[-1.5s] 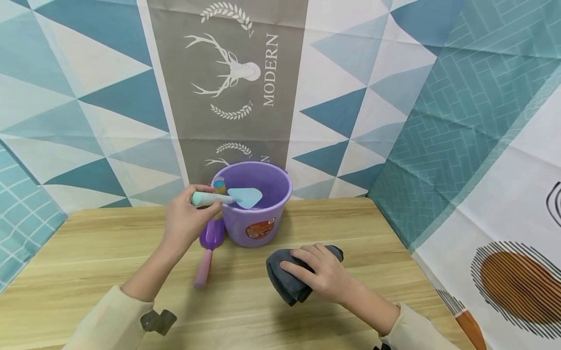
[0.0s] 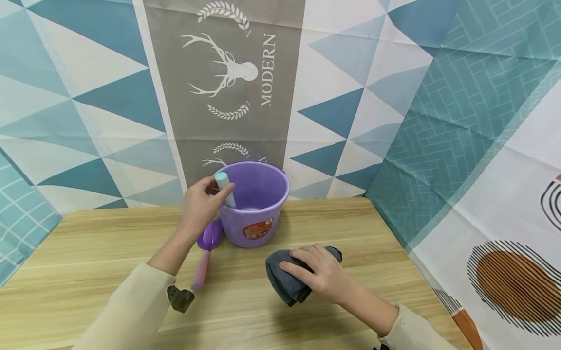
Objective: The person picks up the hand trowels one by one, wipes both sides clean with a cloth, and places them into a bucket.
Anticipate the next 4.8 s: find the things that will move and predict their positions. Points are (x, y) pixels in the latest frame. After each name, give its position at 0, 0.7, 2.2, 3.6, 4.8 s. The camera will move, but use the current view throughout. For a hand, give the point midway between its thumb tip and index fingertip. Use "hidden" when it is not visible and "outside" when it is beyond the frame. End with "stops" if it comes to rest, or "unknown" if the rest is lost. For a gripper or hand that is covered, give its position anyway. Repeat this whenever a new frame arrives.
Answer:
left hand: (223, 185) (223, 185) (223, 192) (213, 193) (193, 243)

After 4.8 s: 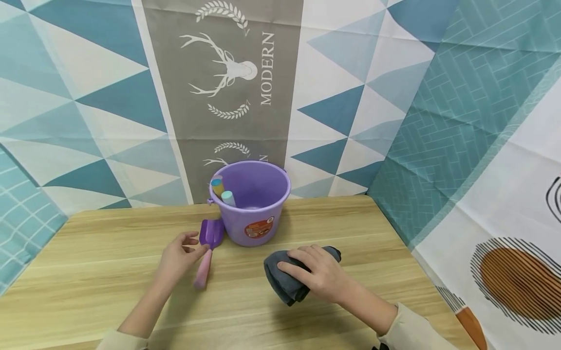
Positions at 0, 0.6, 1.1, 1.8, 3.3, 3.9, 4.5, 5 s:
purple trowel with pink handle: (209, 249) (209, 249) (209, 249) (208, 248) (197, 256) (200, 266) (216, 274) (229, 274)
dark gray cloth: (296, 272) (297, 274) (297, 275) (297, 274) (299, 268) (298, 261) (284, 257) (272, 261)
left hand: (195, 242) (196, 256) (199, 263) (197, 262) (185, 264) (184, 276) (197, 286) (209, 285)
right hand: (280, 268) (281, 270) (281, 271) (282, 270) (282, 265) (280, 259) (267, 255) (253, 261)

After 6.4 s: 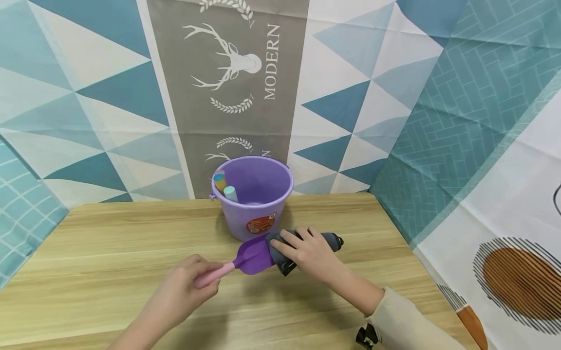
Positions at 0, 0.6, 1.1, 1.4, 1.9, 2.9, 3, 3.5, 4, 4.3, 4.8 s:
purple trowel with pink handle: (236, 264) (246, 264) (244, 262) (251, 261) (244, 261) (246, 259) (245, 258) (250, 255) (242, 256) (248, 256) (254, 261)
dark gray cloth: (302, 249) (294, 255) (303, 252) (290, 260) (309, 252) (312, 256) (314, 254) (296, 266) (315, 252) (305, 257) (305, 258)
left hand: (214, 279) (227, 280) (223, 278) (230, 278) (224, 278) (226, 277) (224, 275) (229, 271) (221, 273) (229, 274) (234, 278)
right hand: (271, 246) (266, 252) (275, 247) (263, 256) (281, 247) (285, 253) (286, 251) (269, 265) (288, 248) (276, 253) (278, 256)

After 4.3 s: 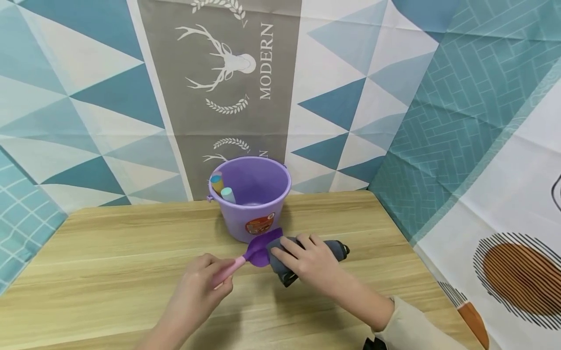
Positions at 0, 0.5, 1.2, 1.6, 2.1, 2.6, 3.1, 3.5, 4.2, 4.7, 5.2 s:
purple trowel with pink handle: (245, 258) (251, 262) (259, 264) (256, 266) (250, 265) (254, 261) (250, 262) (246, 261) (250, 262) (241, 263) (242, 256)
dark gray cloth: (302, 258) (303, 258) (293, 256) (301, 251) (319, 243) (300, 256) (307, 253) (312, 250) (297, 267) (316, 252) (311, 249)
left hand: (226, 275) (231, 280) (236, 279) (236, 282) (229, 282) (234, 277) (231, 278) (225, 278) (230, 278) (219, 279) (219, 274)
right hand: (273, 253) (275, 256) (268, 251) (276, 246) (294, 238) (276, 248) (279, 249) (285, 246) (272, 266) (297, 252) (301, 239)

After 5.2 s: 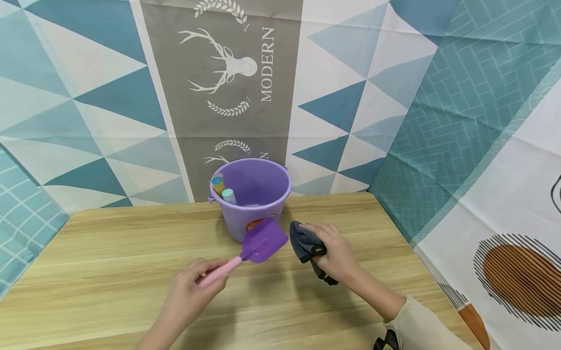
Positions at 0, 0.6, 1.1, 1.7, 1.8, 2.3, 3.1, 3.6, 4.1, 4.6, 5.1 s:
purple trowel with pink handle: (243, 257) (253, 255) (259, 255) (256, 252) (258, 252) (261, 256) (266, 259) (262, 257) (267, 258) (264, 262) (266, 264)
dark gray cloth: (312, 250) (309, 246) (306, 240) (303, 244) (304, 242) (294, 259) (301, 254) (311, 245) (301, 260) (311, 246) (304, 259)
left hand: (220, 275) (235, 272) (241, 273) (238, 271) (240, 271) (242, 275) (246, 277) (243, 275) (246, 277) stops
right hand: (301, 240) (296, 234) (300, 232) (296, 239) (298, 237) (288, 255) (297, 246) (305, 242) (295, 254) (304, 241) (298, 249)

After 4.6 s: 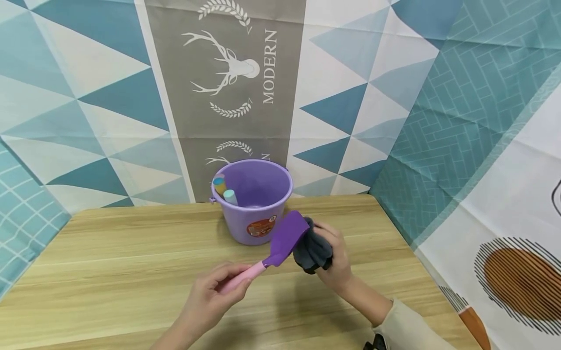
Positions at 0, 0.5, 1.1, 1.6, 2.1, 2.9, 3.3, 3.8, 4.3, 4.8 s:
purple trowel with pink handle: (266, 262) (267, 264) (264, 267) (266, 267) (261, 269) (268, 270) (261, 259) (253, 248) (246, 241) (243, 233)
dark gray cloth: (312, 247) (305, 260) (311, 248) (300, 265) (307, 254) (293, 265) (293, 265) (296, 267) stops
left hand: (244, 280) (245, 281) (241, 283) (243, 284) (238, 285) (244, 285) (238, 275) (230, 268) (222, 263) (217, 251)
right hand: (305, 242) (299, 249) (304, 241) (293, 255) (296, 244) (285, 258) (284, 257) (280, 262) stops

